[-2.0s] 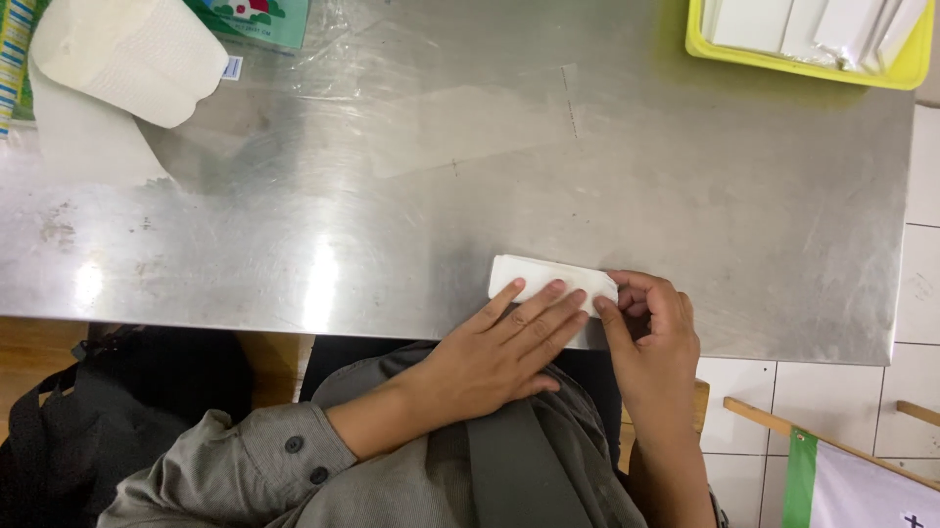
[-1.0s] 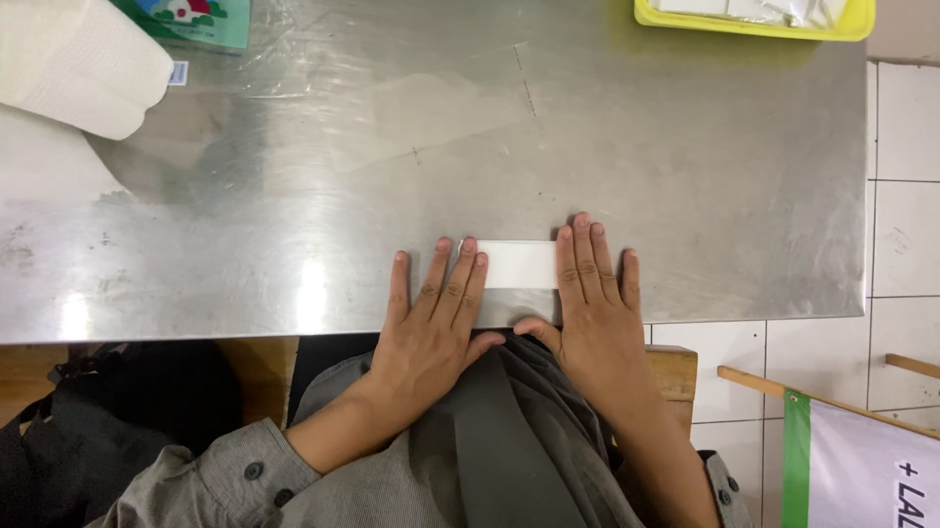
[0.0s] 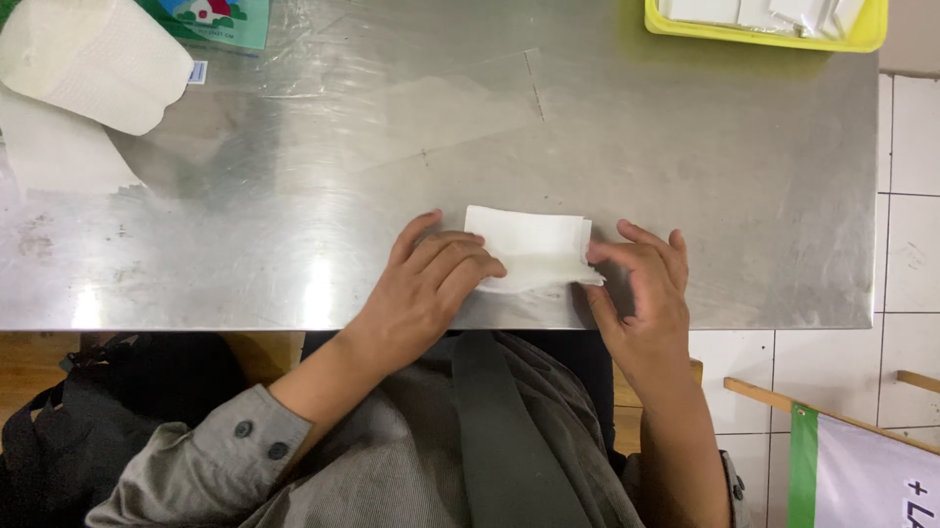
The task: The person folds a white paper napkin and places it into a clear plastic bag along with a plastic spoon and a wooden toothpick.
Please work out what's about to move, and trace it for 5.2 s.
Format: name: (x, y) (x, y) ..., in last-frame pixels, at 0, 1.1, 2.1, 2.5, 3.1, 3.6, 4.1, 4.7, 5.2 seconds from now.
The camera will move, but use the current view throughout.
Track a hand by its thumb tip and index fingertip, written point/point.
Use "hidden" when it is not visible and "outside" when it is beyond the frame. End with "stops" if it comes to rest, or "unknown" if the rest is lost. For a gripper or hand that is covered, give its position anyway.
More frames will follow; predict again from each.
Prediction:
white paper napkin: (530, 249) (514, 254) (441, 263) (486, 265) (545, 249) (470, 252) (464, 254) (521, 243) (549, 233)
left hand: (479, 269)/(499, 266) (476, 296)/(470, 224) (374, 277)/(385, 251) (288, 254)/(284, 230) (313, 255)/(304, 242) (316, 262)/(306, 244) (317, 262)/(309, 242) (457, 226)/(494, 174) (527, 269)/(568, 202)
right hand: (585, 283)/(594, 255) (477, 324)/(491, 290) (379, 285)/(392, 279) (688, 222)/(705, 213) (793, 243)/(810, 247) (556, 252)/(563, 246) (515, 260)/(528, 265) (511, 284)/(539, 218) (594, 235)/(614, 210)

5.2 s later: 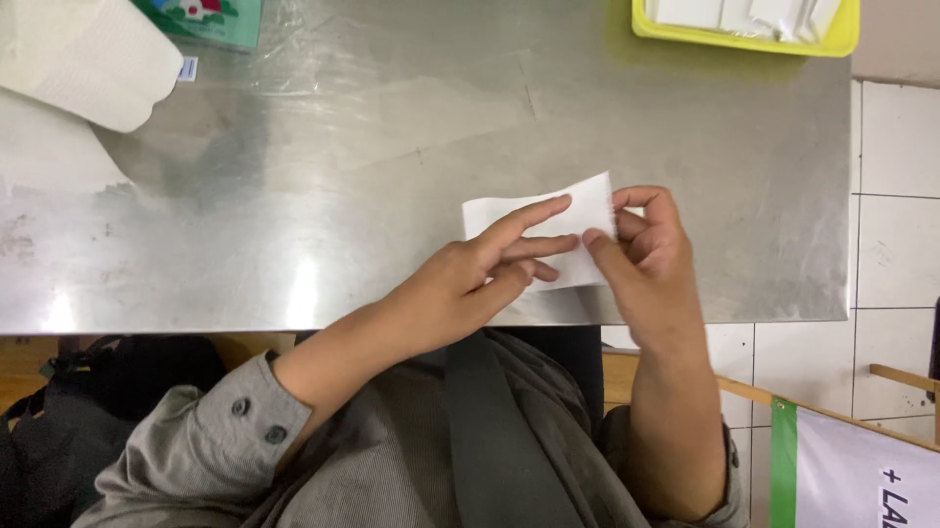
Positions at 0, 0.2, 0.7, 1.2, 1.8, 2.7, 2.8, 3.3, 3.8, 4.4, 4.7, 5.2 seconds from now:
white paper napkin: (546, 232) (534, 243) (462, 252) (464, 261) (479, 260) (468, 260) (468, 259) (478, 255) (470, 258) stops
left hand: (527, 267)/(567, 201) (455, 231)/(487, 203) (297, 217)/(287, 170) (405, 270)/(407, 259) (482, 259)/(480, 259) (459, 257)/(442, 257) (475, 249)/(470, 217) (499, 279)/(505, 214) (484, 292)/(463, 206) (467, 270)/(459, 192) (487, 283)/(490, 211) (349, 224)/(301, 160)
right hand: (589, 233)/(609, 209) (524, 260)/(545, 224) (504, 288)/(542, 273) (580, 274)/(586, 273) (541, 289)/(535, 282) (589, 263)/(586, 233) (586, 265)/(586, 235) (574, 257)/(579, 217) (552, 283)/(599, 212) (470, 353)/(492, 244) (536, 328)/(574, 220) (557, 303)/(614, 214)

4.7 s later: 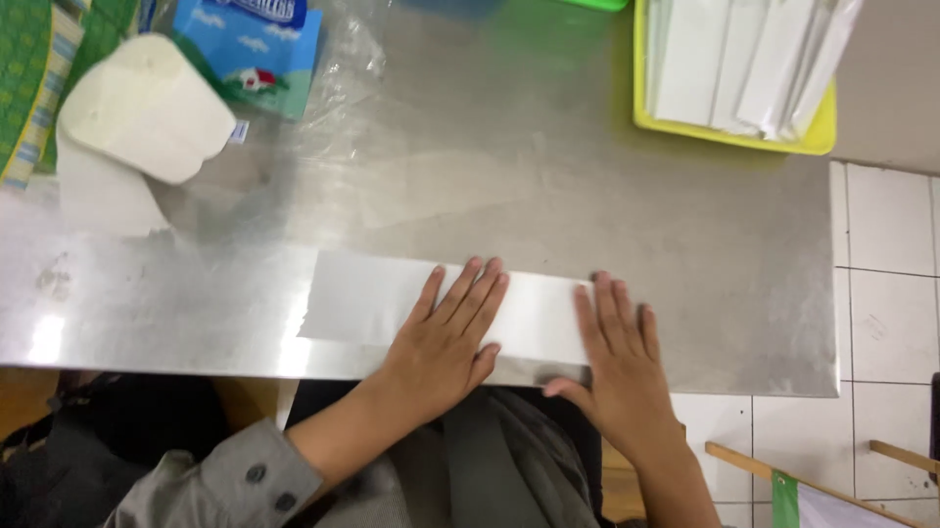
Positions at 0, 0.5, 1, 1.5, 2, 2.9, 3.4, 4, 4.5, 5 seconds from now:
white paper napkin: (477, 312) (482, 315) (472, 321) (527, 328) (555, 322) (552, 324) (548, 323) (558, 323) (553, 333) (555, 304)
left hand: (498, 343)/(505, 277) (374, 280)/(339, 222) (397, 310)/(374, 257) (482, 315)/(513, 262) (454, 319)/(473, 292) (496, 331)/(505, 289) (499, 339)/(499, 270) (522, 346)/(530, 281) (497, 309)/(496, 292) (488, 299)/(482, 290)
right hand: (543, 391)/(582, 290) (563, 368)/(619, 287) (534, 326)/(523, 304) (553, 310)/(570, 262) (631, 324)/(654, 284) (623, 344)/(647, 300) (508, 374)/(565, 294) (539, 378)/(601, 300) (582, 332)/(600, 304) (602, 331)/(612, 307)

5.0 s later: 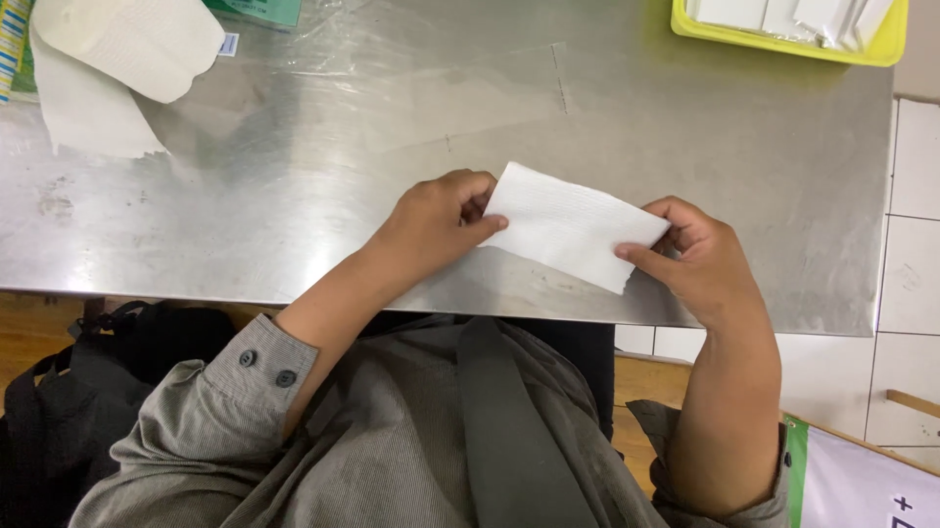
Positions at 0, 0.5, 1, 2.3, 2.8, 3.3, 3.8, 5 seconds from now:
white paper napkin: (570, 227) (573, 220) (562, 236) (544, 249) (527, 269) (539, 238) stops
left hand: (498, 222)/(490, 213) (494, 209)/(503, 203) (478, 205)/(495, 196) (483, 220)/(491, 202) (536, 243)/(542, 178) (530, 204)/(506, 182) (525, 211)/(547, 190) (523, 203)/(518, 128)
right hand: (619, 257)/(632, 230) (626, 245)/(639, 222) (623, 255)/(630, 232) (604, 250)/(618, 197) (579, 238)/(575, 187) (575, 221)/(603, 199) (563, 228)/(587, 178) (572, 215)/(606, 167)

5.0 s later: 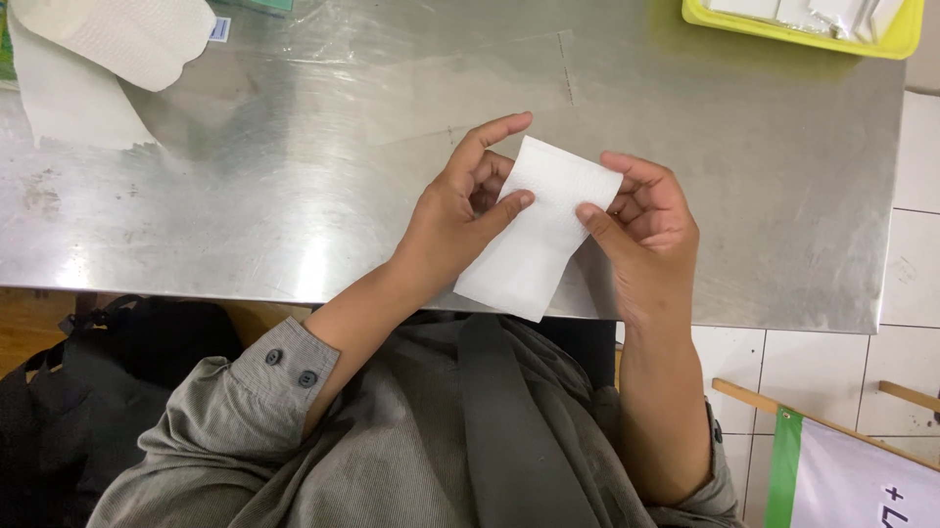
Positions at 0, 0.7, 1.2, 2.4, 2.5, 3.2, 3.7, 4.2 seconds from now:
white paper napkin: (538, 229) (538, 224) (565, 202) (546, 199) (548, 194) (553, 199) (552, 199) (555, 215)
left hand: (527, 198)/(522, 119) (529, 199)/(536, 127) (500, 209)/(506, 180) (467, 193)/(474, 136) (469, 183)/(474, 135) (473, 194)/(479, 161) (459, 188)/(470, 174) (471, 191)/(486, 177)
right hand: (577, 210)/(612, 160) (577, 195)/(608, 161) (638, 211)/(677, 167) (605, 208)/(627, 193) (604, 209)/(627, 195) (621, 201)/(637, 192) (624, 208)/(640, 197) (629, 213)/(637, 199)

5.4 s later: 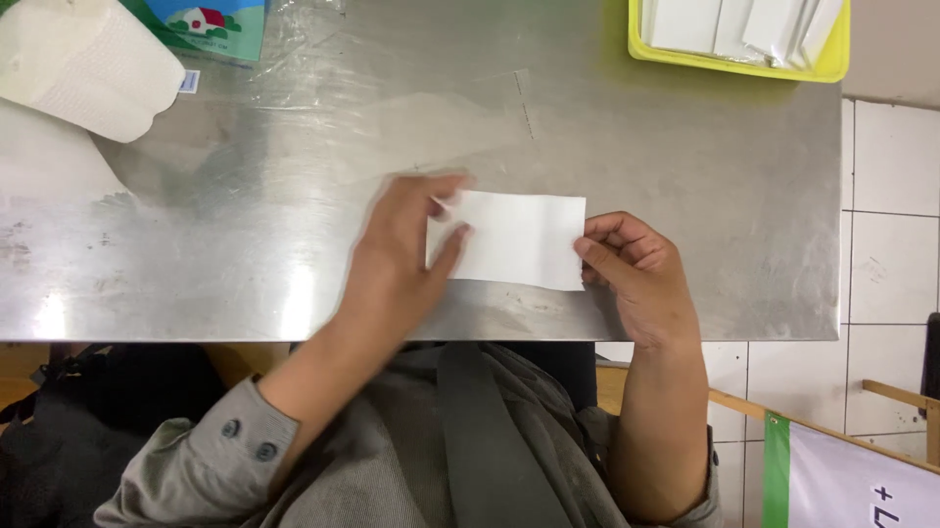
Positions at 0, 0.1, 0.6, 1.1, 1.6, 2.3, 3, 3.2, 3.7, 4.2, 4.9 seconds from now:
white paper napkin: (510, 239) (504, 238) (494, 244) (522, 241) (484, 233) (534, 241) (537, 235) (539, 237) (553, 235) stops
left hand: (463, 224)/(462, 180) (516, 272)/(525, 237) (548, 298)/(534, 229) (429, 218)/(421, 168) (322, 217)/(309, 174) (488, 285)/(467, 175) (485, 254)/(512, 221) (489, 253)/(514, 218) (500, 256)/(514, 213) (490, 250)/(501, 210) (539, 262)/(558, 217)
right hand: (578, 243)/(581, 231) (568, 246)/(571, 235) (535, 264)/(543, 261) (627, 245)/(640, 227) (648, 235)/(651, 220) (515, 256)/(521, 219) (590, 242)/(597, 207) (594, 245)/(605, 211) (609, 246)/(640, 210) (610, 245)/(640, 209) (537, 245)/(544, 197)

